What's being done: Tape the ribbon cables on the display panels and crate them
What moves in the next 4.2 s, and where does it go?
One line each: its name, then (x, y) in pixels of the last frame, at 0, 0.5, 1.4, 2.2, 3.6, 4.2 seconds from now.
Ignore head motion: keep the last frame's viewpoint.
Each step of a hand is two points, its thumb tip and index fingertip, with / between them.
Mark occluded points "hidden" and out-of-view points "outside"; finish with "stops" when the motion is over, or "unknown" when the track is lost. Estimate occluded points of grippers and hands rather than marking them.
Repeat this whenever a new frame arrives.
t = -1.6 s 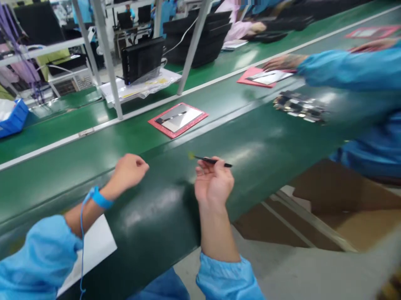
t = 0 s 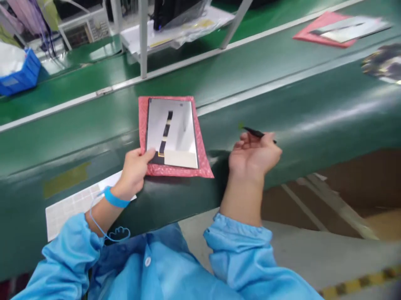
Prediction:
black tweezers: (259, 134) (181, 153) (179, 164) (184, 164) (193, 163) (192, 164)
display panel on red bubble wrap: (172, 134) (165, 159) (169, 151) (170, 158) (171, 157) (169, 154)
small yellow tape piece: (241, 127) (164, 165) (162, 176) (165, 179) stops
left hand: (159, 146)/(161, 151) (142, 197)/(144, 192) (154, 192)/(159, 175) (156, 193)/(163, 174) (151, 197)/(166, 181) (155, 199)/(162, 182)
right hand: (271, 129)/(258, 134) (182, 147)/(188, 149) (174, 162)/(182, 165) (178, 164)/(180, 164) (187, 161)/(189, 165) (188, 161)/(193, 164)

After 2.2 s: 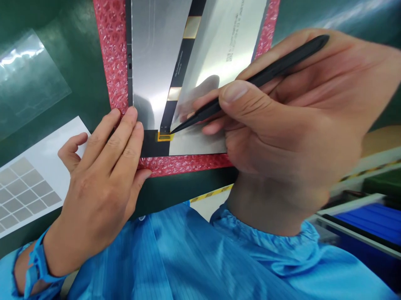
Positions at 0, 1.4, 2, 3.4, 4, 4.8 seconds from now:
black tweezers: (249, 83) (279, 77) (270, 83) (10, 172) outside (227, 92)
display panel on red bubble wrap: (188, 62) (192, 56) (190, 41) (79, 126) (79, 126) (166, 37)
grey rectangular tape piece: hidden hidden hidden (51, 187) (45, 194) (171, 141)
left hand: (140, 167)/(158, 124) (131, 170)/(163, 137) (139, 175)/(153, 140) (57, 195)/(29, 175) (39, 198)/(28, 173) (139, 162)/(145, 144)
right hand: (212, 86)/(230, 83) (242, 73)/(259, 86) (245, 70)/(272, 81) (3, 177)/(19, 167) outside/(13, 168) (204, 87)/(224, 80)

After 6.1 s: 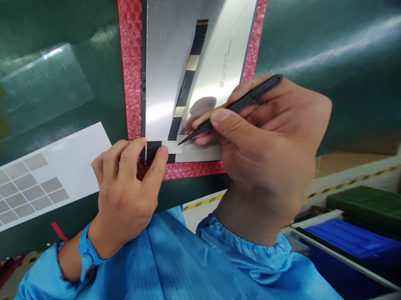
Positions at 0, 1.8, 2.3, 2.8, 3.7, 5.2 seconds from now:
black tweezers: (231, 109) hidden (199, 106) (234, 61) (259, 5) (288, 84)
display panel on red bubble wrap: (194, 75) hidden hidden hidden hidden outside
display panel on red bubble wrap: hidden hidden outside outside hidden (180, 114)
grey rectangular tape piece: (172, 148) (70, 211) hidden hidden hidden hidden
left hand: (151, 165)/(164, 150) (48, 177)/(52, 199) unknown

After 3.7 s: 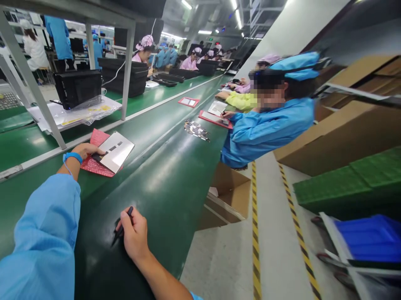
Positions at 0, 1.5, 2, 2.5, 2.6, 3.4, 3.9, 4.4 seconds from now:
black tweezers: (122, 226) (159, 229) outside outside outside outside outside (136, 284)
display panel on red bubble wrap: hidden (126, 265) (117, 287) (117, 287) (117, 287) (117, 287) (117, 287) (117, 275)
right hand: (121, 210)/(121, 221) (150, 215)/(151, 225) outside outside outside outside outside (124, 279)/(136, 275)

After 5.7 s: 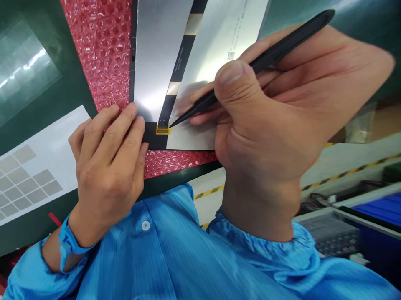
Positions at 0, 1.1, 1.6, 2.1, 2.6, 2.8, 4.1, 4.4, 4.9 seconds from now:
black tweezers: (252, 68) (277, 61) (271, 74) (276, 43) (35, 161) (33, 165) (255, 37) (231, 62) (231, 55)
display panel on red bubble wrap: (185, 67) (184, 66) (187, 58) (170, 70) (168, 69) (168, 69) (168, 69) (169, 39) (172, 45)
small yellow tape piece: (164, 130) (163, 129) (163, 130) (175, 136) stops
grey rectangular tape piece: hidden hidden hidden (42, 192) (42, 192) (42, 192) (186, 127) (181, 131) (177, 132)
left hand: (143, 149)/(156, 119) (141, 152)/(159, 129) (150, 157)/(158, 129) (163, 181)/(151, 152) (72, 195)/(47, 175) (74, 194)/(48, 174) (91, 187)/(83, 171) (154, 156)/(152, 132) (157, 157)/(152, 131)
right hand: (212, 65)/(218, 79) (227, 52)/(236, 69) (253, 51)/(246, 79) (247, 21)/(261, 43) (8, 167)/(39, 158) (13, 171)/(40, 163) (221, 16)/(241, 38) (205, 46)/(219, 59) (195, 56)/(213, 58)

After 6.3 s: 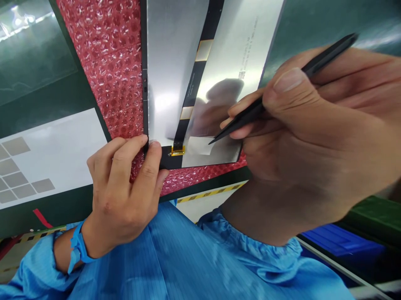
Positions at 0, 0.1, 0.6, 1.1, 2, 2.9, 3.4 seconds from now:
black tweezers: (283, 88) (276, 92) (248, 101) (246, 100) (258, 99) (284, 106) (287, 108)
display panel on red bubble wrap: (197, 79) (197, 79) (196, 78) (196, 78) (197, 75) (202, 68) (204, 52)
grey rectangular tape piece: (200, 147) (196, 149) (178, 154) (178, 153) (178, 154) (178, 152) (171, 148)
left hand: (157, 168)/(158, 146) (156, 168)/(157, 145) (155, 169)/(159, 151) (156, 166)/(167, 155) (154, 168)/(166, 153) (157, 168)/(171, 152) (158, 177)/(166, 148)
right hand: (259, 75)/(262, 95) (249, 80)/(253, 97) (214, 100)/(222, 102) (211, 97)/(222, 99) (228, 95)/(232, 100) (260, 96)/(266, 104) (276, 83)/(280, 105)

